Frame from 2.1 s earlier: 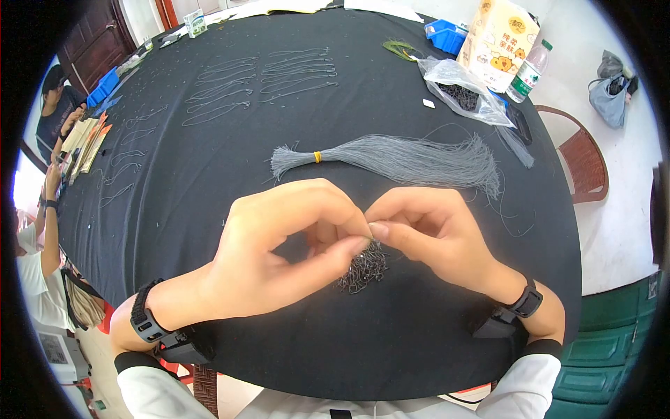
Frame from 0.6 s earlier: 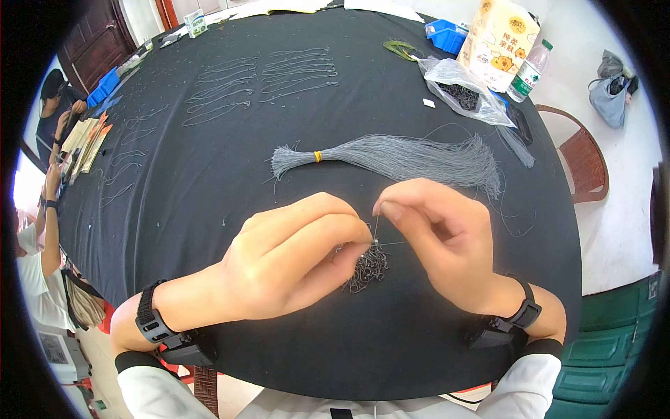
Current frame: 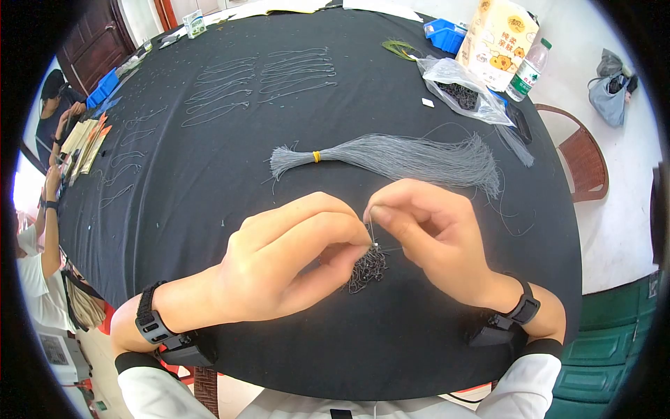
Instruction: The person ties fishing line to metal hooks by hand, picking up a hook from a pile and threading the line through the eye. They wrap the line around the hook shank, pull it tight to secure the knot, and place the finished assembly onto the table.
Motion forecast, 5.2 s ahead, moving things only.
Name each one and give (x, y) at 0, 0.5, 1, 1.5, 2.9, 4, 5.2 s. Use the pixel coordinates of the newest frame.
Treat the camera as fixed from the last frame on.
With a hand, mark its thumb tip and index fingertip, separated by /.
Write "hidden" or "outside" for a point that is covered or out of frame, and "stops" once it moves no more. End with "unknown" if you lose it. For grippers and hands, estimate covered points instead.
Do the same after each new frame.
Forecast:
small metal fishing hook: (374, 245) (361, 222) (373, 246) (363, 233) (369, 234) (369, 243) (366, 238)
single gray fishing line: (372, 228) (354, 237) (375, 231) (351, 248) (367, 226) (372, 228) (363, 224)
left hand: (346, 250)/(355, 240) (336, 229)/(344, 216) (347, 252)/(361, 239) (335, 231)/(344, 216) (344, 234)/(357, 225) (347, 241)/(355, 236) (342, 236)/(353, 230)
right hand: (379, 215)/(369, 217) (361, 260)/(350, 259) (389, 220)/(382, 204) (360, 262)/(344, 261) (370, 231)/(352, 231) (384, 219)/(376, 205) (370, 227)/(360, 223)

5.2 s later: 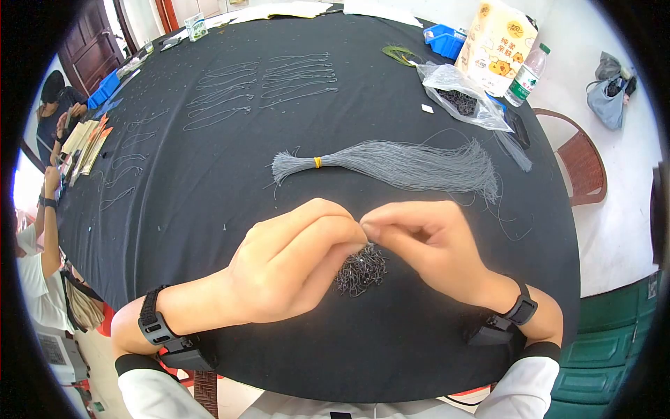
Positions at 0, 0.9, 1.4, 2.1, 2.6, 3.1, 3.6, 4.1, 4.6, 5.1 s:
small metal fishing hook: (367, 243) (371, 249) (374, 252) (362, 228) (374, 215) (363, 230) (360, 227) (357, 223) (347, 217) (353, 231)
single gray fishing line: (364, 229) (375, 232) (375, 241) (362, 225) (367, 209) (365, 221) (365, 235) (373, 219) (412, 193) (437, 198)
left hand: (344, 241)/(356, 235) (348, 246)/(357, 241) (353, 244)/(358, 241) (341, 227)/(344, 223) (342, 224)/(346, 187) (347, 235)/(351, 208) (350, 251)/(354, 238) (341, 229)/(343, 221) (337, 217)/(333, 213) (343, 232)/(338, 229)
right hand: (372, 232)/(361, 229) (391, 222)/(387, 209) (361, 246)/(350, 250) (371, 234)/(371, 224) (386, 213)/(371, 207) (378, 231)/(368, 224) (377, 237)/(370, 232) (400, 217)/(397, 211) (486, 172)/(486, 166) (520, 168)/(521, 169)

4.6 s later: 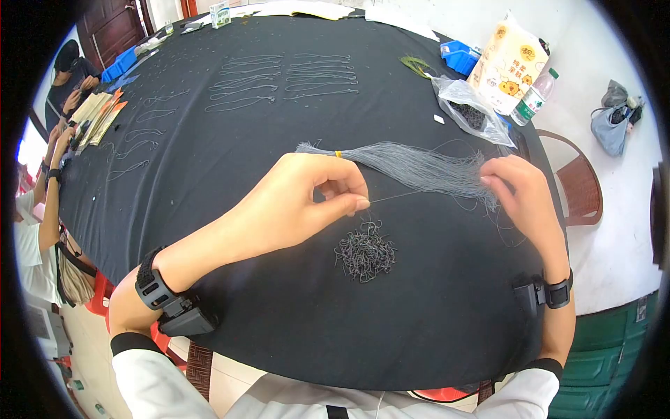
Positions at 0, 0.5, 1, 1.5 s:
small metal fishing hook: (368, 205) (372, 218) (379, 219) (386, 229)
single gray fishing line: (425, 191) (445, 199) (419, 225) (390, 231)
left hand: (360, 204)/(355, 201) (364, 218)/(358, 216) (363, 220)/(368, 212) (363, 234)/(376, 220)
right hand: (490, 180)/(490, 175) (520, 181)/(520, 181) (458, 226)/(460, 220) (400, 237)/(387, 236)

